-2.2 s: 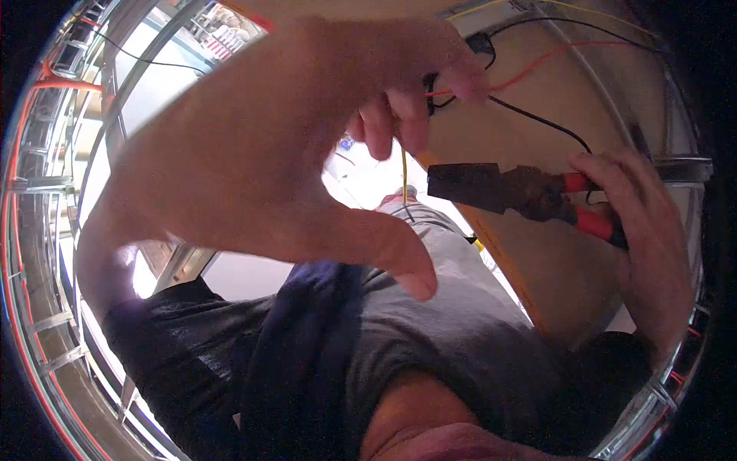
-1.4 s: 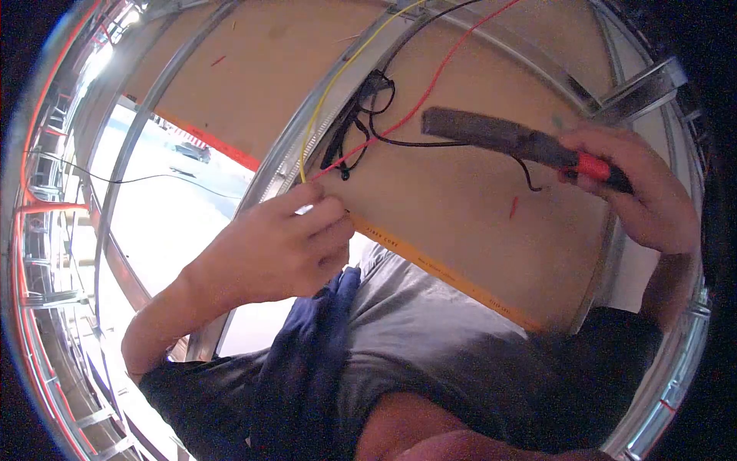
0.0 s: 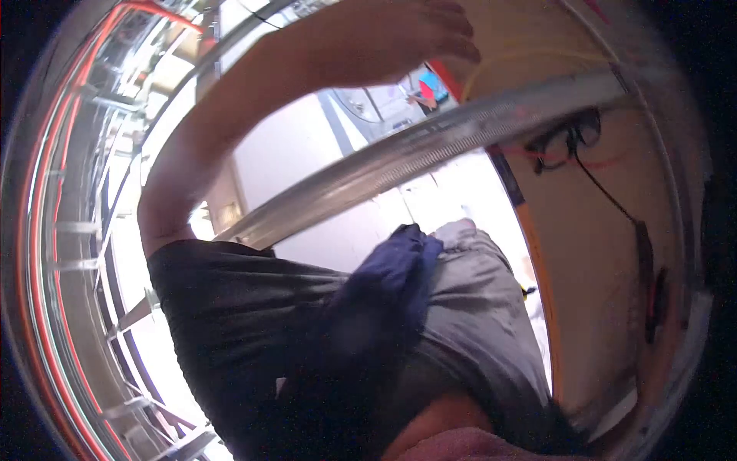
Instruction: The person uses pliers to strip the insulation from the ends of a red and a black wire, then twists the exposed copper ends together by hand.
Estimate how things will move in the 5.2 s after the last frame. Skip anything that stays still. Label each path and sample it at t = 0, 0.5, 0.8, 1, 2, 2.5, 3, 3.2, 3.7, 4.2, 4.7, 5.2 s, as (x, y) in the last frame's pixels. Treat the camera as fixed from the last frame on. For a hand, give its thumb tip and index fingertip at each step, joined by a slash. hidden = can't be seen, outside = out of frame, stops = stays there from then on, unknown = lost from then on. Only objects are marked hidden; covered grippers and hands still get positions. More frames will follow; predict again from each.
long black wire: (263, 18) (263, 18) (263, 18) (263, 18) outside outside outside outside outside outside (382, 13) (338, 36)
left hand: (426, 45)/(475, 52) (328, 38)/(342, 20) (289, 35)/(292, 19) (259, 8)/outside outside outside outside outside outside unknown
right hand: (644, 323)/(673, 279) (649, 322)/(667, 298) (668, 310)/(678, 292) (666, 303)/(674, 280) (666, 269)/(677, 251) (663, 250)/(668, 230) (658, 255)/(667, 231) (652, 271)/(663, 251) (663, 248)/(668, 224) (667, 258)/(671, 241) (645, 223)/(647, 197) (631, 190)/(628, 163)

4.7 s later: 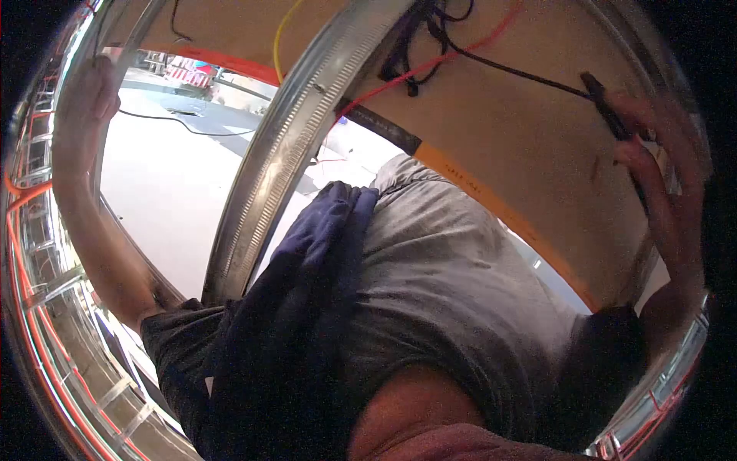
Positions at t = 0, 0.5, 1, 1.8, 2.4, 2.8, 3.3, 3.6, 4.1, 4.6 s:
long black wire: (138, 115) (151, 141) (163, 143) (204, 165) (185, 171) (177, 174) (168, 178) (188, 199) (244, 200) (236, 221)
left hand: (102, 65)/(111, 69) (112, 101)/(115, 81) (116, 104)/(128, 100) (159, 138)/(159, 148) unknown
right hand: (635, 142)/(627, 104) (607, 111)/(590, 73) (622, 111)/(609, 73) (617, 107)/(608, 73) unknown

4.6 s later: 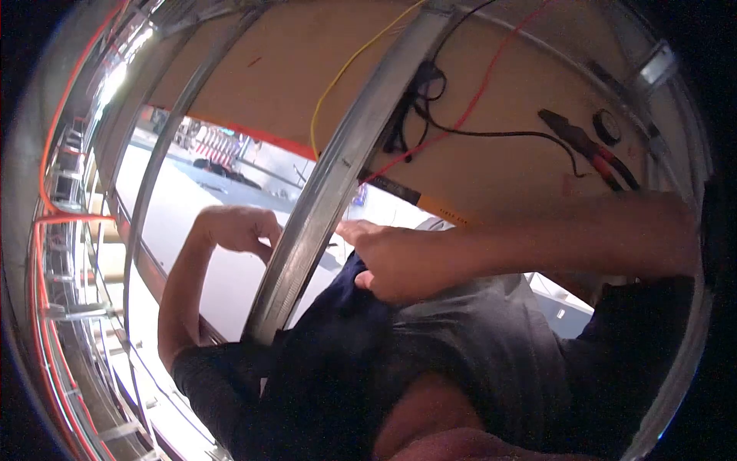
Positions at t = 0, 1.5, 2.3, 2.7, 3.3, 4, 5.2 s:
long black wire: (332, 244) hidden (609, 97) (630, 63) (670, 127) (655, 135) (651, 113)
left hand: (272, 265)/(279, 260) (257, 225)/(267, 224) (568, 69)/(576, 65) (616, 88)/(607, 70) (660, 100)/(632, 133) (652, 151)/(620, 156) (600, 107)/(586, 96)
right hand: (358, 278)/(341, 228) (471, 259)/(460, 250) (654, 105)/(639, 132) unknown

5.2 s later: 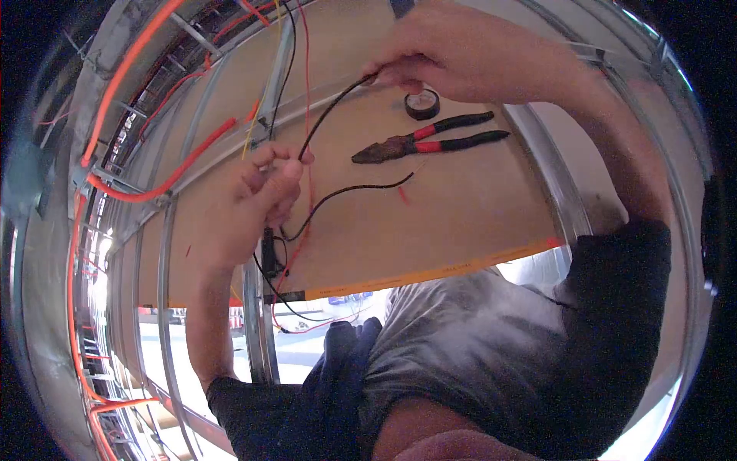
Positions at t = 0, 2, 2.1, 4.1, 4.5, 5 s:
long black wire: (319, 122) hidden hidden (327, 137) (321, 140) (335, 140)

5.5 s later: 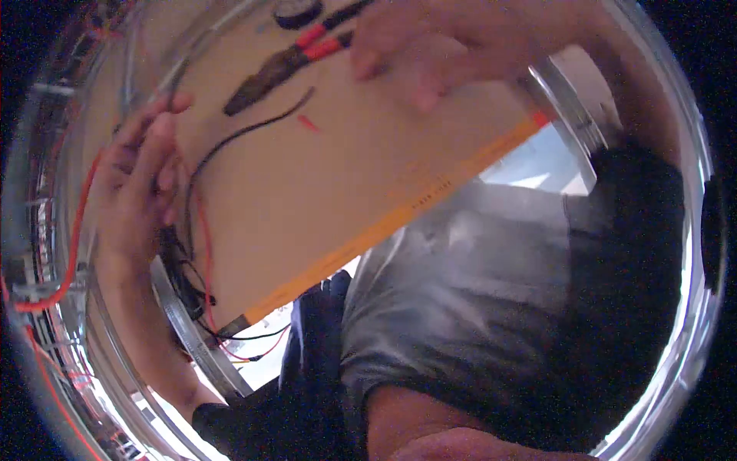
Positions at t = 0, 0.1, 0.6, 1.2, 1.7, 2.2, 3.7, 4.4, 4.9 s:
pliers with red and black handles: (295, 58) (295, 58) (294, 78) (305, 34) outside (179, 19) (133, 83) (144, 79) (146, 81)
long black wire: (173, 90) (177, 99) (178, 109) (110, 97) (82, 128) (77, 115) (72, 164) (76, 155) (80, 154)
left hand: (163, 119)/(175, 101) (166, 123)/(180, 108) (173, 135)/(187, 115) (102, 109)/(127, 77) (66, 121)/(97, 73) (72, 124)/(102, 88) (66, 153)/(81, 148) (71, 151)/(87, 146) (74, 149)/(94, 145)
right hand: (441, 94)/(389, 64) (425, 95)/(377, 67) (362, 69)/(310, 42) (358, 28)/(347, 18) (289, 9)/(293, 22) (224, 36)/(211, 34) (197, 78)/(140, 64) (199, 71)/(132, 67) (200, 72)/(132, 68)

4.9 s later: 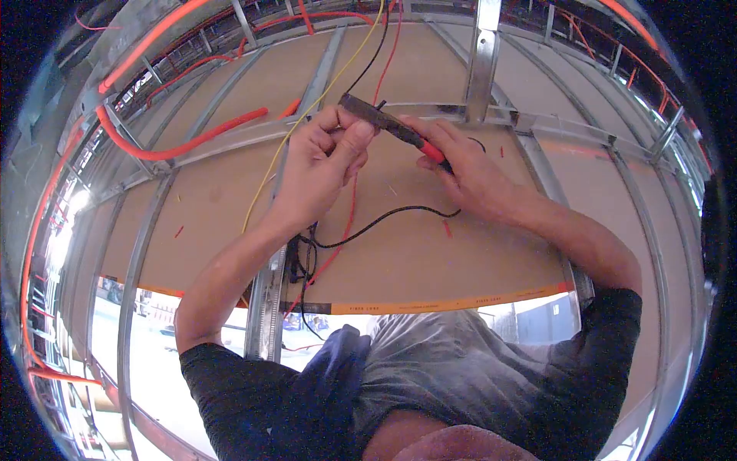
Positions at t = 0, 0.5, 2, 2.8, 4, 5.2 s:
pliers with red and black handles: (408, 135) (409, 138) (397, 118) (401, 147) (377, 125) (358, 125)
long black wire: (363, 129) (365, 129) (344, 113) (319, 216) (308, 129) (317, 125)
left hand: (371, 126)/(370, 135) (373, 131)/(370, 139) (350, 117)/(347, 113) (348, 134)/(349, 129) (335, 113)/(333, 118) (337, 122)/(325, 122)
right hand: (430, 160)/(408, 119) (442, 162)/(410, 123) (430, 147)/(416, 123) (412, 168)/(413, 167) (402, 153)/(403, 148) (376, 161)/(373, 142)

